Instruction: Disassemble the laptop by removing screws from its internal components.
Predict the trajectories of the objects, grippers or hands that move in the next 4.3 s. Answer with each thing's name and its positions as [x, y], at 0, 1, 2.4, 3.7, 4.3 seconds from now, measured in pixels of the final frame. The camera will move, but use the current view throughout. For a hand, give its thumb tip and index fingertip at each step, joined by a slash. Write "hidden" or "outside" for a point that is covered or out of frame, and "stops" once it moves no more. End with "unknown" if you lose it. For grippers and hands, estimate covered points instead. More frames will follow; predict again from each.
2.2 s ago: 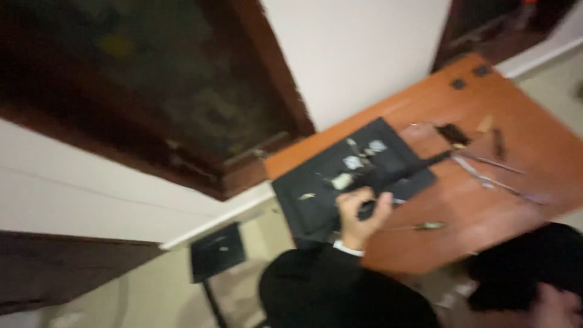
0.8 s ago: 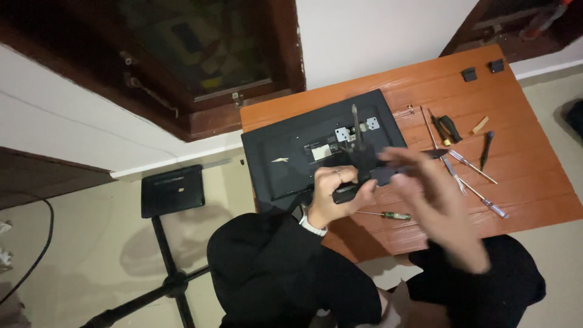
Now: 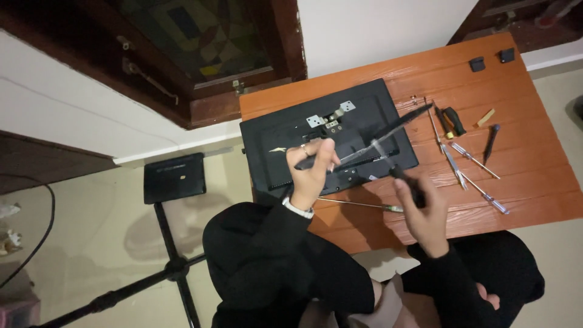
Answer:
black monitor stand with metal hinge: [360, 148] [363, 158] [331, 140] [341, 137] [346, 140]
black-handled screwdriver: [397, 173] [348, 262] [385, 181] [360, 184] [361, 189]
left hand: [334, 137]/[340, 164] [407, 193]/[405, 199] [308, 119]/[323, 148] [311, 128]/[326, 157] [316, 134]/[328, 163]
right hand: [399, 181]/[401, 174] [327, 243]/[354, 257] [377, 184]/[387, 180] [360, 191]/[365, 180] [361, 195]/[368, 187]

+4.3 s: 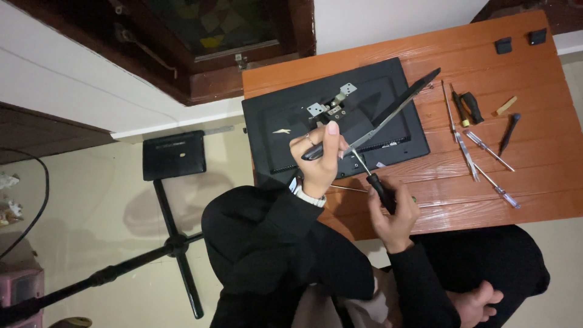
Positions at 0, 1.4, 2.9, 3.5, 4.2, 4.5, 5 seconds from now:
left hand: [333, 120]/[343, 153] [340, 126]/[347, 158] [359, 131]/[350, 163] [361, 133]/[350, 165] [364, 137]/[346, 169] stops
right hand: [373, 186]/[381, 178] [372, 186]/[377, 175] [389, 178]/[378, 178] [380, 179]/[372, 177] [373, 184]/[370, 177] [380, 179]/[369, 185] [381, 181]/[363, 188]

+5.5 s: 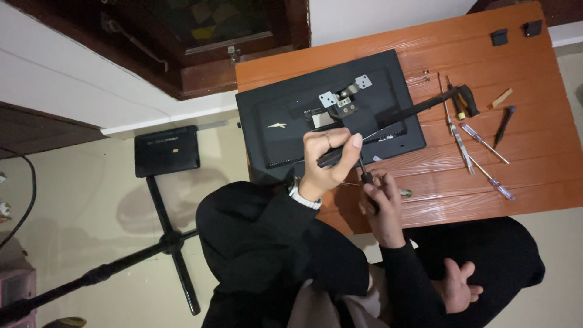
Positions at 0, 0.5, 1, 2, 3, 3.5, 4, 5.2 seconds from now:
left hand: [360, 133]/[342, 164] [350, 123]/[346, 158] [352, 125]/[349, 160] [357, 130]/[345, 164] [350, 129]/[341, 163] [358, 132]/[339, 164] [358, 133]/[339, 163] [357, 134]/[349, 150]

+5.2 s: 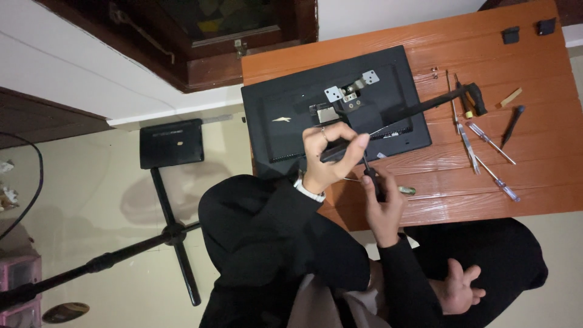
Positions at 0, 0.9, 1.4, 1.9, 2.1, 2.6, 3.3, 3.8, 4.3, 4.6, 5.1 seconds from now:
left hand: [368, 132]/[358, 149] [353, 143]/[363, 160] [357, 146]/[361, 166] [355, 143]/[358, 164] [356, 146]/[358, 165] [362, 149]/[360, 167] stops
right hand: [368, 178]/[372, 169] [366, 175]/[371, 167] [367, 178]/[370, 168] [370, 176]/[361, 170] [362, 176]/[363, 172] [377, 174]/[363, 180] [369, 181]/[373, 173] [381, 171]/[358, 179] [371, 179]/[372, 172] [379, 175]/[365, 176] [375, 172]/[368, 176]

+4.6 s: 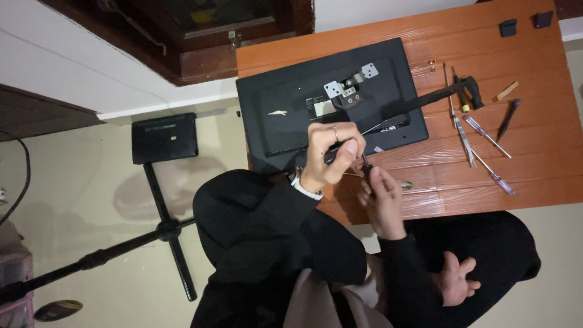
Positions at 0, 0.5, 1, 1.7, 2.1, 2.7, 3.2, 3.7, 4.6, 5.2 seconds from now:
right hand: [375, 169]/[362, 170] [371, 167]/[365, 170] [372, 168]/[365, 163] [364, 170]/[365, 161] [373, 167]/[359, 169] [375, 164]/[353, 171] [364, 174]/[369, 165] [376, 165]/[357, 169] [367, 175]/[365, 166] [362, 171]/[365, 164]

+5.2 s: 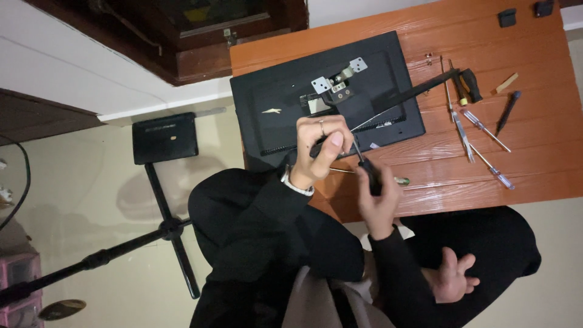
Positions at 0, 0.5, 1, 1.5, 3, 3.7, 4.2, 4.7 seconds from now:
black monitor stand with metal hinge: [367, 108] [367, 107] [363, 106] [349, 111] [348, 112] [352, 113] [346, 118] [348, 119]
left hand: [344, 132]/[346, 157] [343, 128]/[346, 154] [336, 125]/[343, 152] [301, 105]/[318, 134] [328, 121]/[332, 149] [335, 125]/[335, 153] [320, 117]/[328, 149] [316, 114]/[327, 145]
right hand: [361, 166]/[364, 158] [369, 162]/[361, 162] [360, 166]/[364, 162] [364, 165]/[369, 150] [366, 163]/[373, 149] [378, 157]/[368, 155] [363, 168]/[377, 164] [363, 167]/[374, 162]

